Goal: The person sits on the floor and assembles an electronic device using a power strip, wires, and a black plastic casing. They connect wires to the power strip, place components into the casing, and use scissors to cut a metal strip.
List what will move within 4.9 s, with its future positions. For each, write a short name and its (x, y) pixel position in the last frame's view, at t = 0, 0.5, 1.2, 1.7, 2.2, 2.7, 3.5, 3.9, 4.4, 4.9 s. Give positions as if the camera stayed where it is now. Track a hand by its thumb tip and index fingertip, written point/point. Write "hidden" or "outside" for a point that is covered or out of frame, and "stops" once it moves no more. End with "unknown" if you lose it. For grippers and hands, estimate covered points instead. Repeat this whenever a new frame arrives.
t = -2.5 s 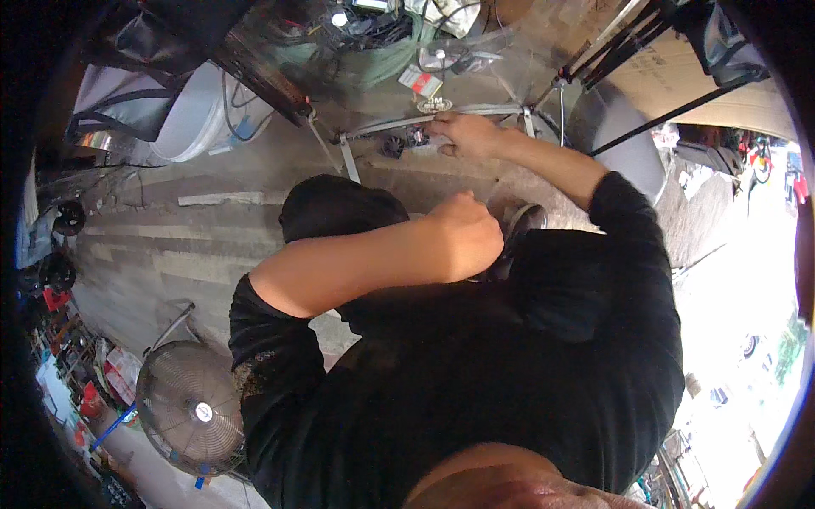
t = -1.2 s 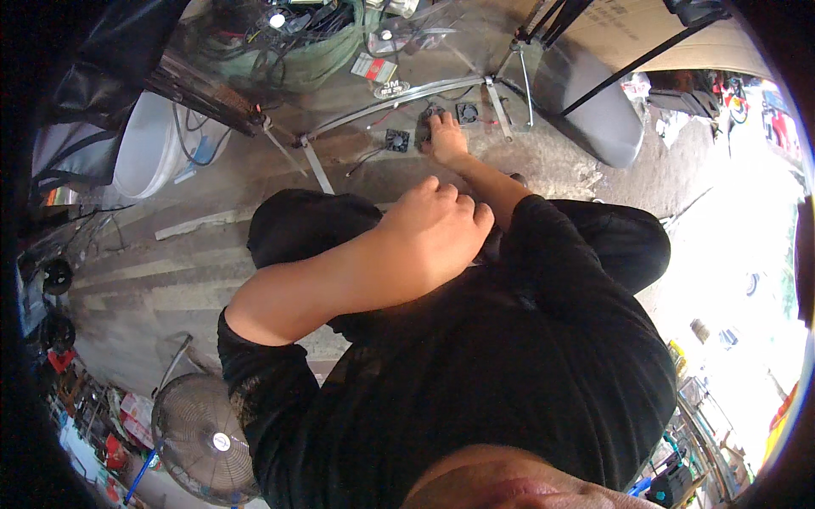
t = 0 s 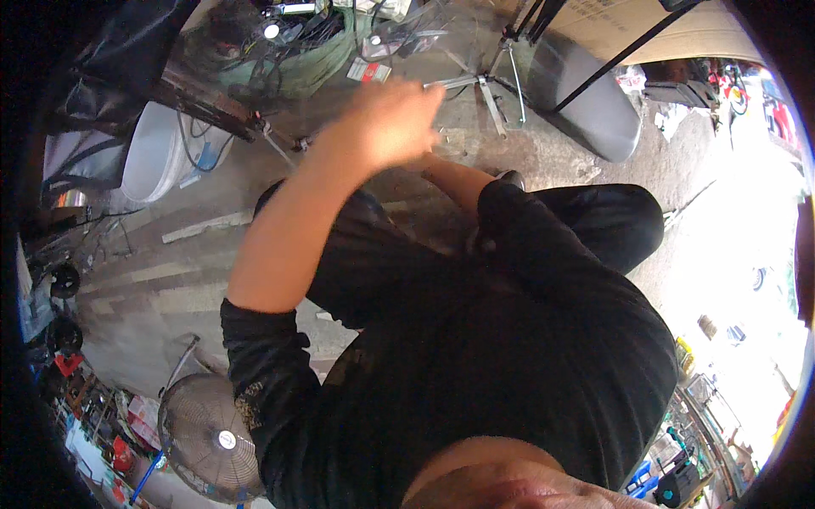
black plastic casing: hidden hidden hidden hidden hidden hidden outside outside (384, 32) hidden
left hand: (432, 139)/(430, 96) outside outside outside outside (366, 35)/(343, 18) (382, 60)/(365, 43) (368, 42)/(352, 37) (391, 90)/(376, 89) (451, 51)/(441, 16)
right hand: (396, 154)/(400, 130) (406, 54)/(393, 47) (249, 23)/(247, 6) outside outside outside outside (401, 12)/(380, 9) (437, 44)/(432, 46) unknown

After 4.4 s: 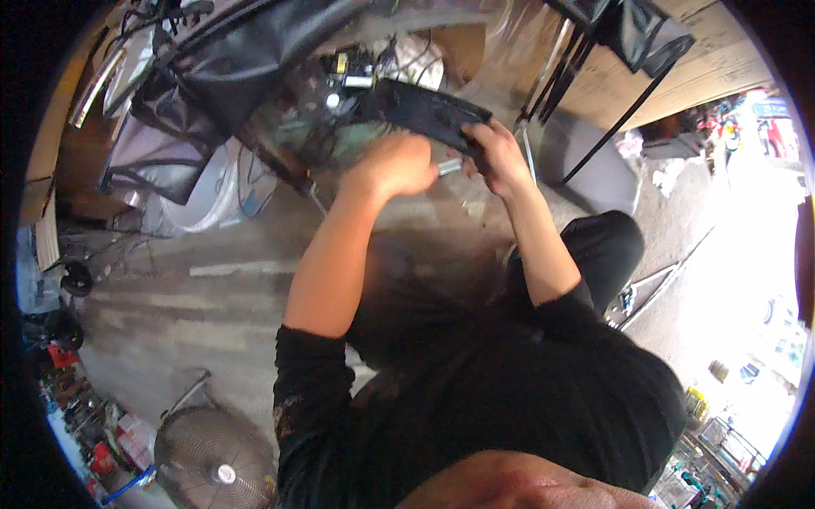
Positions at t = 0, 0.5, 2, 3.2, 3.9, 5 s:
left hand: (429, 167)/(416, 165) (478, 134)/(469, 103) (447, 129)/(437, 107) (422, 121)/(403, 97) (427, 128)/(408, 102) (434, 121)/(414, 88)

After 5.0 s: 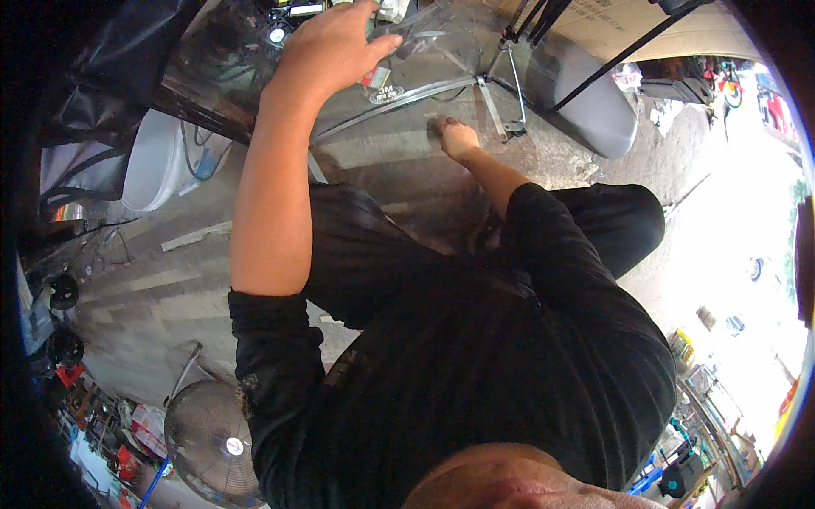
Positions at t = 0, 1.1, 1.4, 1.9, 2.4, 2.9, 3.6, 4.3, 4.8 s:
small metal bolt: hidden hidden hidden (505, 103) (630, 194) (711, 298) (725, 330) (671, 271) (700, 286)
left hand: (395, 39)/(368, 6) (458, 77)/(455, 52) (452, 68)/(456, 44) (504, 103)/(500, 94) (508, 218)/(494, 213) (708, 282)/(694, 284) (726, 330)/(720, 325) (673, 274)/(669, 267) (698, 285)/(699, 288)
right hand: (442, 135)/(439, 128) (464, 59)/(452, 56) (457, 59)/(448, 57) (518, 98)/(503, 98) (544, 221)/(521, 216) (728, 313)/(716, 291) (730, 334)/(725, 330) (600, 259)/(591, 262) (616, 222)/(601, 237)

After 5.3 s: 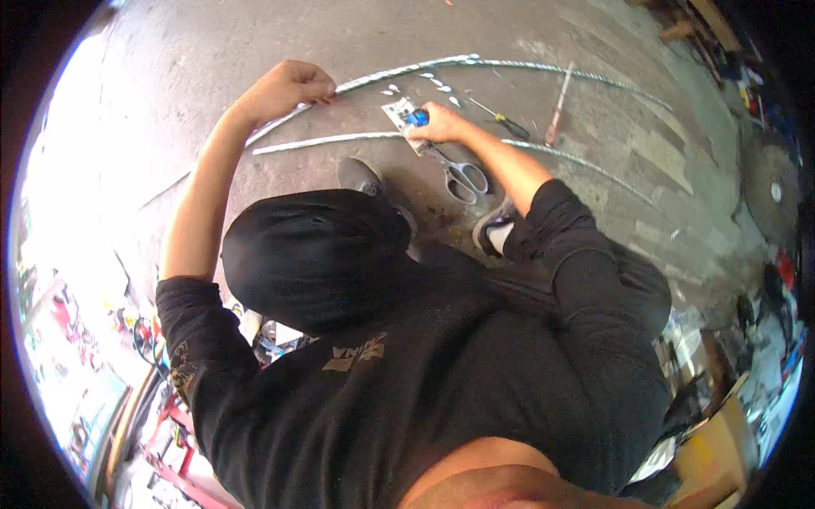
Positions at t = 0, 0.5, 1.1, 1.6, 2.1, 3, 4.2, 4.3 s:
white and blue blister pack: (409, 122) (524, 137) (561, 191) hidden hidden hidden hidden hidden
silver metal rod: (285, 117) (285, 117) (285, 117) (314, 91) (294, 116) (273, 156) (272, 163) (273, 163)
left hand: (327, 91)/(327, 93) (372, 125)/(370, 128) (418, 120)/(412, 113) (402, 81)/(400, 69) (364, 112)/(372, 99) (332, 128)/(336, 117) (405, 134)/(400, 125) (405, 134)/(399, 126)
right hand: (408, 137)/(422, 110) (541, 161)/(536, 123) (564, 215)/(576, 189) (457, 91)/(462, 81) (452, 92)/(457, 89) (426, 112)/(422, 101) (428, 118)/(432, 115) (428, 118)/(432, 114)

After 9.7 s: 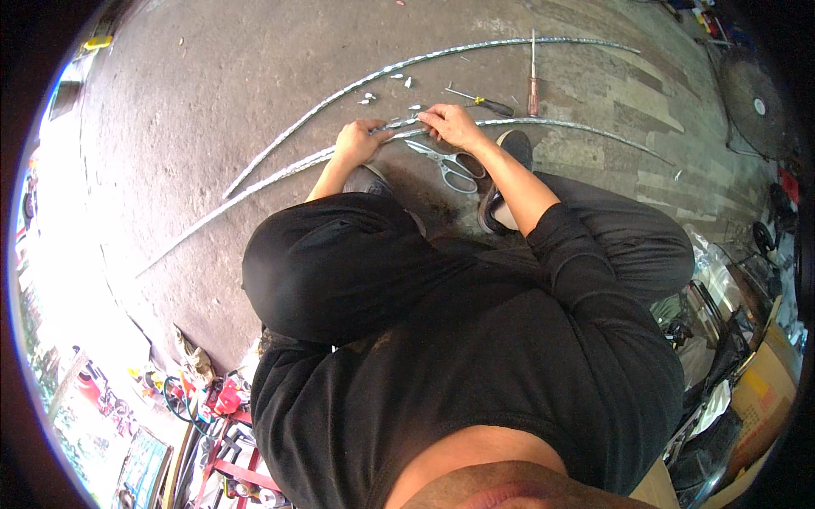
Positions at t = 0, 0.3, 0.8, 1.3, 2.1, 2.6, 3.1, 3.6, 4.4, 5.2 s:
right hand: (420, 117)/(424, 123) (419, 106)/(427, 128) (421, 114)/(420, 118) (421, 104)/(420, 111) (413, 114)/(412, 118) (414, 110)/(411, 116) (414, 114)/(409, 118) (414, 113)/(409, 121) (420, 106)/(420, 99) (429, 121)/(426, 112)

